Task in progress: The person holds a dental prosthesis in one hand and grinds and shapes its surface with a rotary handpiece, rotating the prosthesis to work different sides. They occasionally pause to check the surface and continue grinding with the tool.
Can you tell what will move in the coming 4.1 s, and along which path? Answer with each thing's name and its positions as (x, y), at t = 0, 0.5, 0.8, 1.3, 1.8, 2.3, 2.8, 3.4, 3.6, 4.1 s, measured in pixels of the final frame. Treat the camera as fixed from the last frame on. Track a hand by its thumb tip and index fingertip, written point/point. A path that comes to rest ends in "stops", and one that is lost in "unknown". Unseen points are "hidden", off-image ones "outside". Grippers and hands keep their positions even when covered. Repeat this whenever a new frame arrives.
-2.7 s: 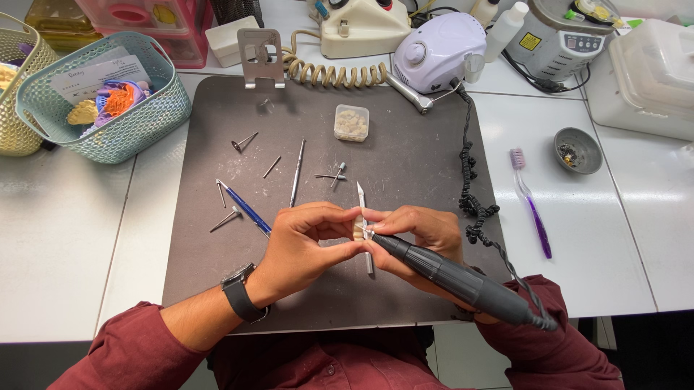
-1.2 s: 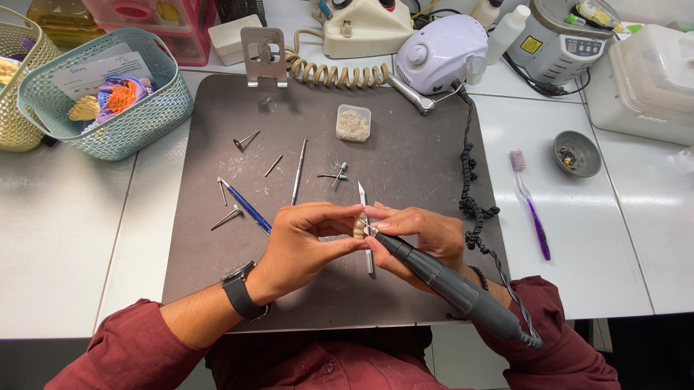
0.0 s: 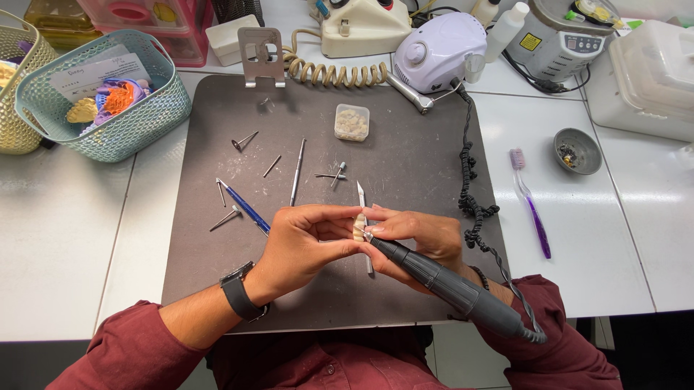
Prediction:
ivory dental bridge prosthesis: (359, 227) (358, 228) (358, 226) (358, 225) (358, 227) (360, 225) (358, 220) (359, 212) (360, 212) (362, 216)
black corded rotary handpiece: (448, 285) (447, 283) (449, 281) (451, 280) (447, 282) (449, 280) (458, 270) (469, 260) (469, 260) (449, 285)
left hand: (359, 244)/(364, 210) (359, 244)/(362, 209) (358, 242)/(361, 208) (360, 242)/(363, 206) (358, 244)/(362, 209) (360, 245)/(365, 210) (356, 237)/(363, 206) (345, 216)/(358, 204) (348, 221)/(360, 206) (355, 234)/(361, 211)
right hand: (366, 254)/(375, 230) (365, 254)/(376, 230) (367, 249)/(378, 227) (371, 244)/(382, 225) (367, 248)/(377, 227) (369, 246)/(380, 225) (377, 236)/(387, 222) (392, 228)/(403, 217) (391, 228)/(403, 216) (374, 237)/(385, 222)

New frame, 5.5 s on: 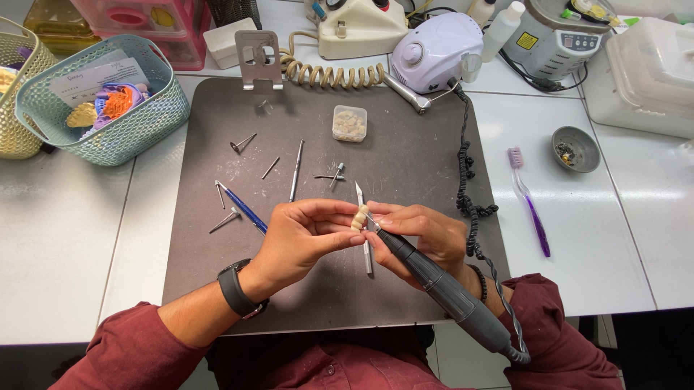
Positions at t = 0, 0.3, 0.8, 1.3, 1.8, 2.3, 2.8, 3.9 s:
black corded rotary handpiece: (444, 288) (440, 288) (443, 284) (441, 286) (461, 272) (459, 272) (452, 285) (441, 297)
left hand: (353, 235)/(358, 211) (354, 237)/(359, 212) (352, 236)/(359, 210) (354, 238)/(359, 211) (345, 218)/(360, 207) (346, 220)/(356, 211) (351, 235)/(355, 217) (355, 244)/(356, 228)
right hand: (368, 237)/(382, 222) (365, 239)/(378, 223) (368, 243)/(379, 223) (365, 241)/(377, 223) (386, 231)/(397, 219) (383, 234)/(393, 220) (375, 239)/(389, 224) (364, 246)/(378, 232)

